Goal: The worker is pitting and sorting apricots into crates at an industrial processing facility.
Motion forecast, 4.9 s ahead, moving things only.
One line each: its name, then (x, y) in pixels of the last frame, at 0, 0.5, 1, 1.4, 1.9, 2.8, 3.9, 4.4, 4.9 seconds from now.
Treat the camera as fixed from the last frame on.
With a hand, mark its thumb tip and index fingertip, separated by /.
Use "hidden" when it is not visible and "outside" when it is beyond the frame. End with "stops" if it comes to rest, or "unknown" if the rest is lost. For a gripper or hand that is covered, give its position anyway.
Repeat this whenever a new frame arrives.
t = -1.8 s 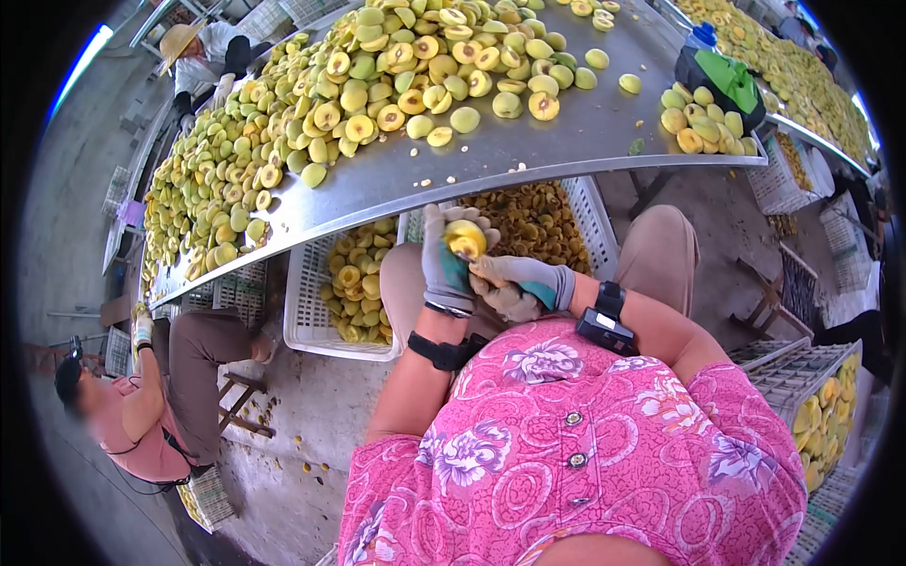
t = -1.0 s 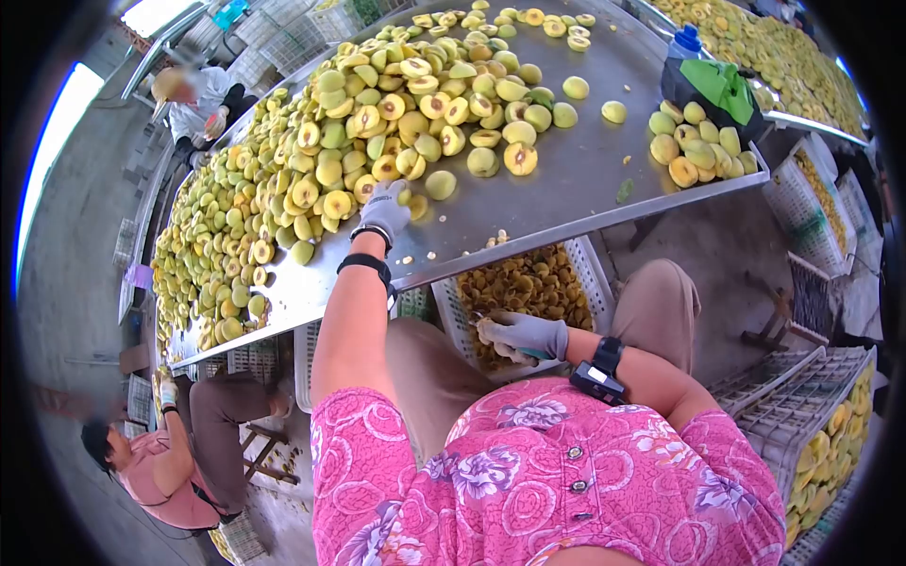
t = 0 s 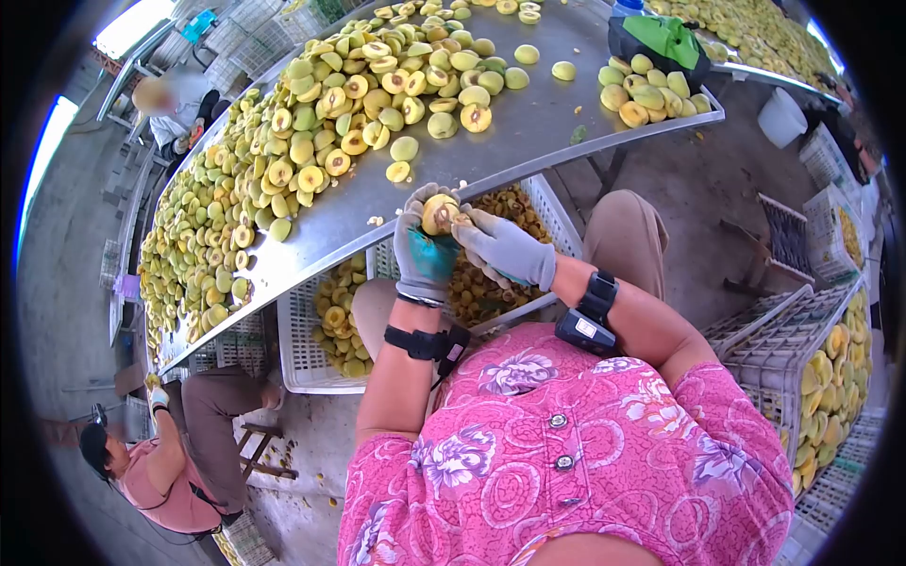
pitting tool: (459, 221) (461, 226) (464, 243) (458, 262) (458, 266) (454, 245) (464, 221) (453, 233) (454, 241)
yellow-green apricot half: (439, 214) (447, 219) (454, 231) (458, 245) (358, 281) hidden hidden hidden hidden
green apricot half: (405, 147) (405, 147) (405, 147) (405, 147) (405, 147) (401, 149) (438, 219) (436, 233) (441, 233)
left hand: (414, 202)/(429, 185) (424, 201)/(445, 193) (416, 192)/(454, 207) (435, 205)/(463, 232) (340, 248)/(360, 249) (406, 150)/(397, 139) (409, 217)/(424, 197) (411, 217)/(423, 207) (408, 213)/(425, 209)
right hand: (457, 228)/(459, 235) (462, 231)/(459, 239) (462, 249)/(470, 270) (461, 258)/(471, 285) (465, 258)/(465, 283) (458, 239)/(459, 266) (460, 227)/(465, 240) (453, 242)/(460, 246) (450, 252)/(460, 233)

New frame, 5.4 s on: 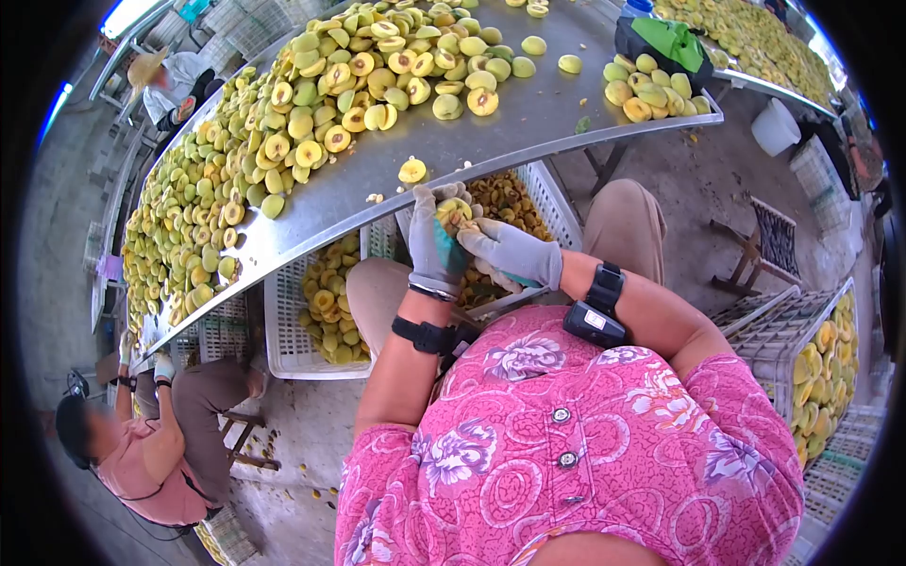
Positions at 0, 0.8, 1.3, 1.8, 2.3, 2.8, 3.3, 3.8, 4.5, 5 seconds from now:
pitting tool: (466, 226) (463, 243) (458, 252) (476, 253) (421, 265) (399, 284) (387, 288) (415, 276) (470, 221) (484, 226)
green apricot half: (453, 214) (461, 227) (455, 236) (469, 234) (380, 267) (362, 278) (340, 300) (409, 258) (380, 223) hidden
left hand: (415, 185)/(447, 191) (426, 182)/(464, 205) (426, 194)/(458, 224) (418, 200)/(458, 211) (383, 215)/(420, 231) (381, 230)/(402, 249) (351, 235)/(386, 251) (393, 212)/(427, 237) (337, 210)/(356, 213) (416, 164)/(400, 150)
right hand: (462, 234)/(461, 242) (461, 244)/(470, 267) (464, 243)/(468, 273) (456, 245)/(462, 273) (427, 254)/(431, 282) (393, 273)/(403, 297) (389, 276)/(400, 300) (424, 267)/(433, 290) (477, 216)/(473, 237) (479, 224)/(482, 246)

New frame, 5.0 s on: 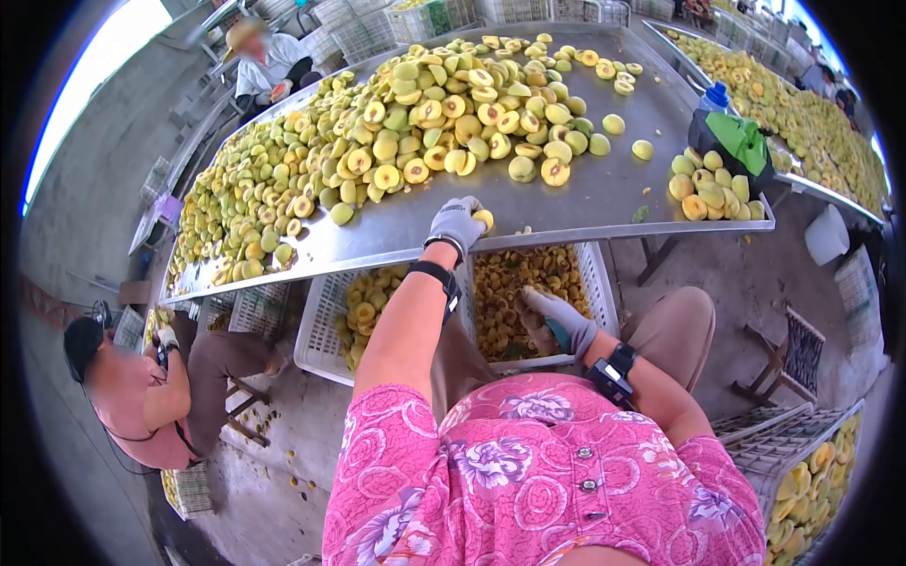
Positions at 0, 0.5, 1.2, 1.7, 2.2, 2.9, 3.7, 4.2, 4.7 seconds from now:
pitting tool: (527, 293) (607, 206) (660, 202) (640, 195) (642, 205) (626, 188) (624, 189) (626, 187) (637, 189)
left hand: (480, 219)/(469, 202) (345, 260)/(321, 253) (543, 222)/(543, 214) (436, 246)/(454, 237) (312, 211)/(298, 201) (426, 138)/(410, 124) (456, 117)/(445, 106) (476, 155)/(466, 134) (488, 179)/(473, 147)
right hand: (523, 290)/(520, 310) (590, 221)/(591, 217) (639, 201)/(648, 184) (638, 199)/(643, 186) (639, 204)/(645, 186) (623, 197)/(628, 187) (632, 204)/(633, 196) (629, 201)/(634, 194) (634, 201)/(641, 194)

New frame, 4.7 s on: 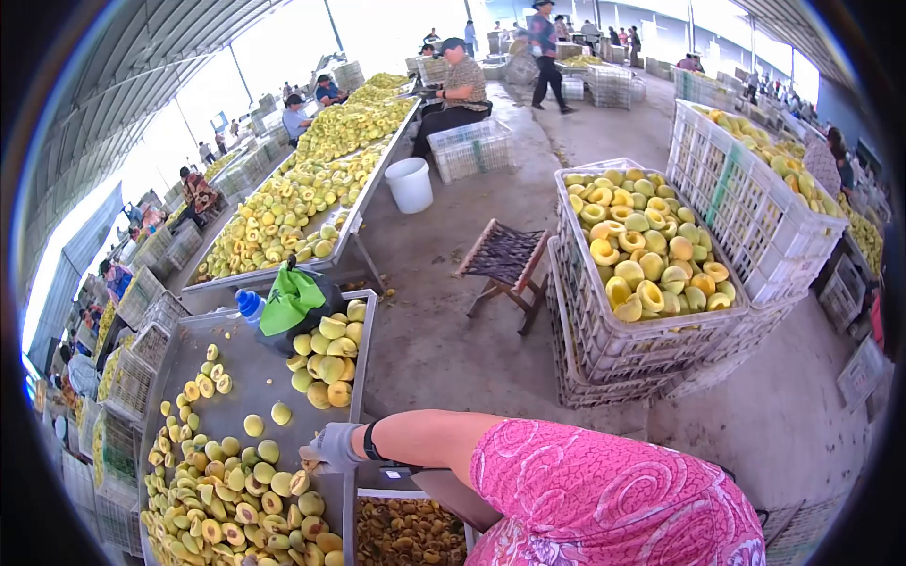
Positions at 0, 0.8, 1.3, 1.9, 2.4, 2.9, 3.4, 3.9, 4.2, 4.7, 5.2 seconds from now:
pitting tool: (309, 461) (308, 459) (302, 437) (359, 557) outside outside (325, 383) (347, 296) (349, 282) (350, 273) (336, 305)
pale yellow apricot: hidden hidden outside outside outside outside (324, 398) (344, 310) hidden hidden hidden
left hand: outside/(253, 562) outside outside outside outside outside/(328, 560) outside outside outside outside outside
right hand: (319, 469)/(313, 458) (317, 463)/(312, 450) (297, 448)/(298, 439) outside/(358, 560) outside outside/(341, 559) (320, 413)/(320, 395) (333, 308)/(340, 300) (331, 305)/(331, 289) (337, 287)/(343, 278) (335, 298)/(338, 297)

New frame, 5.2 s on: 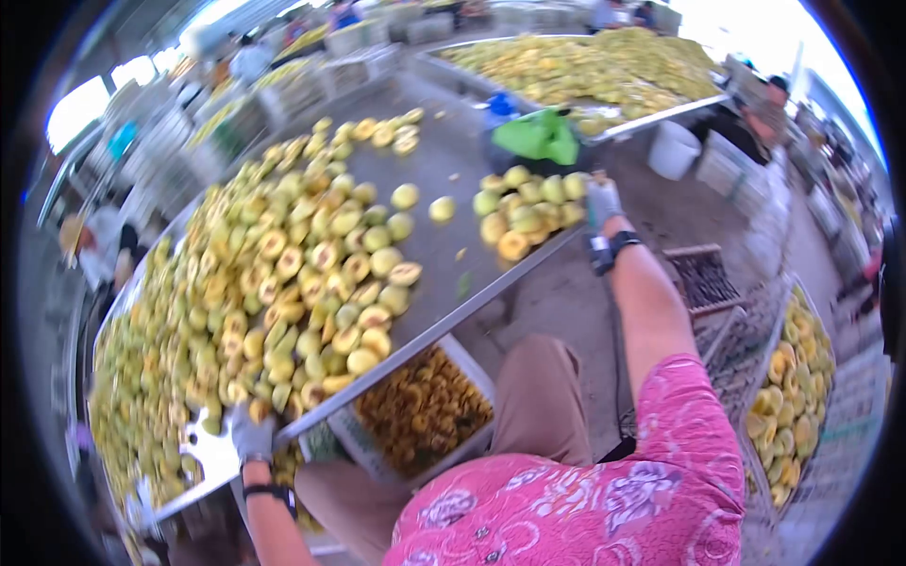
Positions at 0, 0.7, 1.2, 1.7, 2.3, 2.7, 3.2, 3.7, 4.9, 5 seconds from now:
pitting tool: (599, 177) (591, 215) (378, 395) (381, 400) (330, 433) (351, 434) (365, 446) (364, 457) (345, 422) (345, 417)
orange-yellow apricot half: hidden (262, 383) (327, 387) (369, 393) (313, 427) (338, 425) (356, 433) (347, 436) hidden hidden
left hand: (271, 392)/(254, 378) (268, 392)/(253, 384) (288, 381)/(308, 369) (319, 391)/(330, 376) (298, 407)/(311, 401) (292, 414)/(326, 407) (315, 405)/(354, 413) (305, 413)/(338, 422) (270, 402)/(277, 385) (285, 401)/(294, 386)
right hand: (605, 173)/(606, 174) (586, 202)/(579, 201) (382, 406)/(386, 401) (357, 418)/(362, 406) (346, 439)/(345, 434) (350, 449)/(355, 443) (355, 451)/(369, 462) (367, 442)/(369, 470) (349, 434)/(359, 437) (349, 429)/(354, 429)

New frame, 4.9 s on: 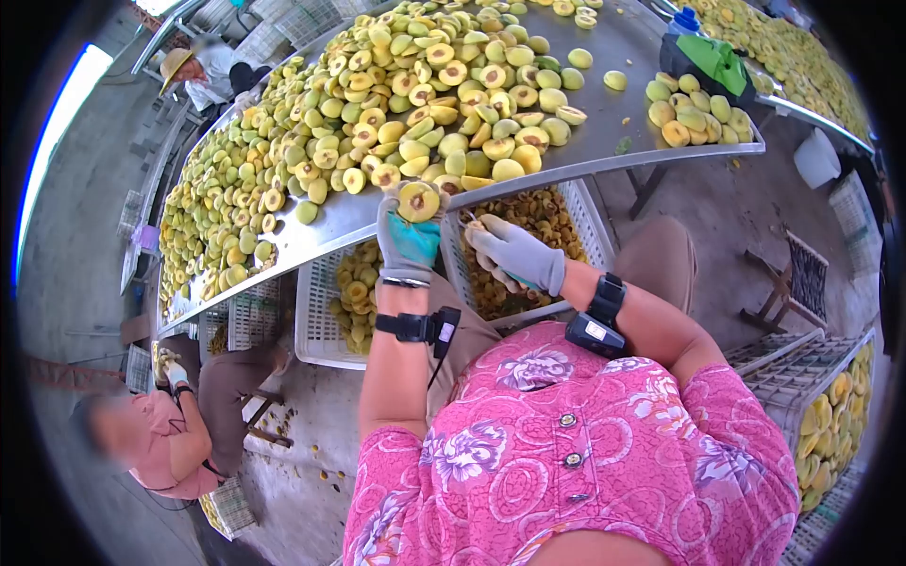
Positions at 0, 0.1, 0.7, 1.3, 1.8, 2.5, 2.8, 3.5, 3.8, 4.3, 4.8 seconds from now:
pitting tool: (473, 224) (474, 218) (484, 219) (485, 231) (486, 238) (488, 249) (487, 255) (487, 258) (488, 262) (499, 242) (495, 252)
yellow-green apricot half: (418, 201) (437, 206) (473, 215) (481, 216) (478, 224) (480, 232) (485, 237) (488, 242) (484, 246) (358, 256) hidden
left hand: (391, 191)/(406, 176) (410, 193)/(425, 180) (450, 196)/(462, 187) (441, 186)/(475, 196) (436, 190)/(476, 204) (447, 194)/(478, 214) (450, 194)/(481, 221) (468, 200)/(494, 228) (443, 209)/(475, 229) (344, 231)/(355, 231) (428, 191)/(407, 185)
right hand: (474, 234)/(480, 246) (476, 230)/(476, 237) (483, 227)/(482, 210) (482, 240)/(477, 241) (483, 245)/(488, 261) (485, 251)/(493, 273) (483, 256)/(489, 279) (496, 249)/(493, 279) (500, 251)/(495, 280) (509, 232)/(500, 261) (501, 241)/(490, 266)

